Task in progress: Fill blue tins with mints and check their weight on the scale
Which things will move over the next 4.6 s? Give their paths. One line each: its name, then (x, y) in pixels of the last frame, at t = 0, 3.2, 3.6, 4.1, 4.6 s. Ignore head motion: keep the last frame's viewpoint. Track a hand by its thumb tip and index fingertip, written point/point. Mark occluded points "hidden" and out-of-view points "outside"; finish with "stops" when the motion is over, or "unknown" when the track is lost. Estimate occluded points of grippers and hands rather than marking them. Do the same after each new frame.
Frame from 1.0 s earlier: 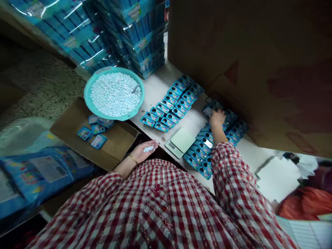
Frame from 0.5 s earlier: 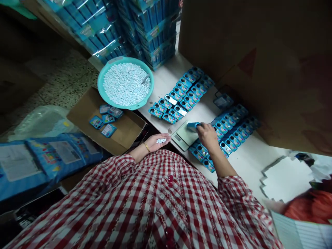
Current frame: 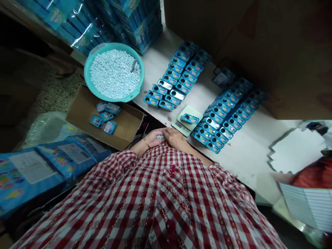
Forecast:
blue mint tin: (190, 119) (109, 66) (169, 98) (193, 116) (192, 116)
handful of white mints: (160, 137) (117, 77) (122, 88) (155, 121) (163, 136)
left hand: (164, 135)/(169, 129) (112, 70)/(110, 68) (120, 82)/(120, 79) (155, 114)/(158, 113) (166, 131)/(170, 128)
right hand: (166, 137)/(162, 134) (115, 68)/(107, 58) (173, 100)/(179, 90) (194, 120)/(199, 112) (168, 138)/(165, 134)

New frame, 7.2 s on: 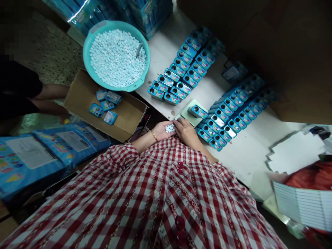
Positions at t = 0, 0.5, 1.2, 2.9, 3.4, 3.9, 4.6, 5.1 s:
blue mint tin: (234, 73) (234, 73) (234, 73) (234, 73) (234, 73) (236, 71) (197, 109) (198, 109)
handful of white mints: (170, 128) (178, 123) (167, 135) (158, 115) (159, 113) (161, 110) (175, 118) (167, 132)
left hand: (172, 123)/(177, 120) (180, 118)/(187, 115) (171, 132)/(174, 129) (161, 113)/(163, 108) unknown
right hand: (175, 127)/(171, 122) (185, 122)/(182, 121) (171, 133)/(168, 130) unknown

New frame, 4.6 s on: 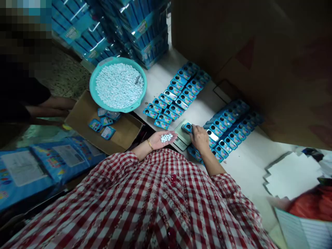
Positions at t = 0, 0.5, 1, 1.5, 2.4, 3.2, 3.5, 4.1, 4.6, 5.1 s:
blue mint tin: (189, 129) (189, 130) (189, 130) (188, 129) (186, 132) (194, 132) (194, 134) (191, 132) stops
handful of white mints: (167, 138) (159, 151) (159, 152) (162, 143) (180, 131) (183, 131) (183, 132) (168, 139) (155, 152) (155, 152)
left hand: (168, 133)/(175, 132) (163, 144)/(167, 144) (164, 146)/(168, 145) (164, 138)/(170, 137) (183, 125)/(188, 123) (186, 126)/(189, 124) (186, 126)/(189, 126) (170, 133)/(173, 133) (160, 146)/(160, 145) (161, 146)/(160, 145)
right hand: (191, 133)/(193, 125) (163, 152)/(160, 150) (162, 154)/(160, 150) (191, 134)/(194, 127) (185, 140)/(180, 132) (194, 139)/(188, 131) (192, 139)/(188, 132) (192, 136)/(196, 131) (159, 152)/(158, 151) (160, 152)/(158, 152)

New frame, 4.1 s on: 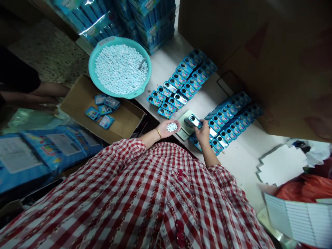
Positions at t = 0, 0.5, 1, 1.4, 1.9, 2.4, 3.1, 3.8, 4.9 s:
blue mint tin: (194, 122) (193, 122) (193, 122) (193, 121) (190, 121) (195, 122) (192, 124) (190, 123) (216, 79)
handful of white mints: (172, 127) (159, 140) (159, 140) (162, 136) (177, 121) (177, 123) (161, 130) stops
left hand: (174, 121)/(177, 121) (163, 134)/(164, 133) (164, 134)/(164, 133) (164, 131)/(167, 131) (180, 115)/(183, 114) (179, 116)/(183, 116) (162, 124)/(165, 124) (162, 123)/(165, 123) (164, 122)/(168, 122)
right hand: (196, 125)/(200, 120) (163, 139)/(161, 139) (164, 139)/(162, 140) (180, 131)/(182, 123) (192, 129)/(190, 118) (197, 128)/(197, 119) (218, 129)/(221, 124) (192, 127)/(195, 120) (196, 149)/(194, 146)

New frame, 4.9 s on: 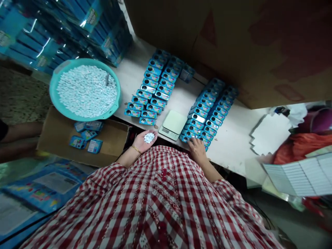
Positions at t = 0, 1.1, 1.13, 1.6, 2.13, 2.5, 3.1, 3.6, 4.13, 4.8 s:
blue mint tin: (186, 139) (175, 125) (175, 125) (175, 125) (175, 125) (175, 125) (173, 124) (170, 127) (170, 128) (173, 126)
handful of white mints: (149, 138) (149, 148) (149, 148) (148, 151) (152, 147) (154, 148) (152, 147) (152, 137) (163, 129) (161, 130)
left hand: (149, 131)/(152, 130) (151, 140)/(153, 139) (151, 141)/(152, 140) (151, 142)/(151, 143) (157, 140)/(157, 139) (159, 141)/(158, 142) (154, 140)/(156, 141) (153, 131)/(155, 130) (164, 123)/(165, 122) (162, 123)/(163, 122)
right hand: (188, 146)/(186, 144) (155, 146)/(152, 141) (154, 146)/(151, 142) (152, 149)/(150, 149) (155, 147)/(153, 147) (157, 150)/(154, 148) (173, 134)/(176, 124) (172, 131)/(171, 122) (172, 133)/(166, 126) (177, 130)/(174, 122)

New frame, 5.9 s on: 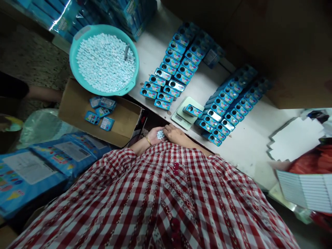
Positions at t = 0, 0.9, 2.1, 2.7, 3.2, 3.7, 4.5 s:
blue mint tin: (192, 111) (190, 110) (192, 111) (192, 111) (192, 111) (192, 111) (202, 85)
handful of white mints: (160, 134) (173, 120) (156, 127) (161, 126) (157, 126) (152, 128) (164, 120)
left hand: (164, 129)/(164, 128) (176, 114)/(182, 113) (157, 122)/(161, 121) (162, 121)/(166, 120) (159, 121)/(163, 119) (154, 122)/(158, 120) (166, 114)/(169, 115)
right hand: (166, 133)/(164, 133) (192, 111)/(189, 111) (181, 137)/(181, 137) (178, 121)/(177, 121) (172, 112)/(172, 110) (171, 109)/(173, 109) (204, 91)/(207, 83)

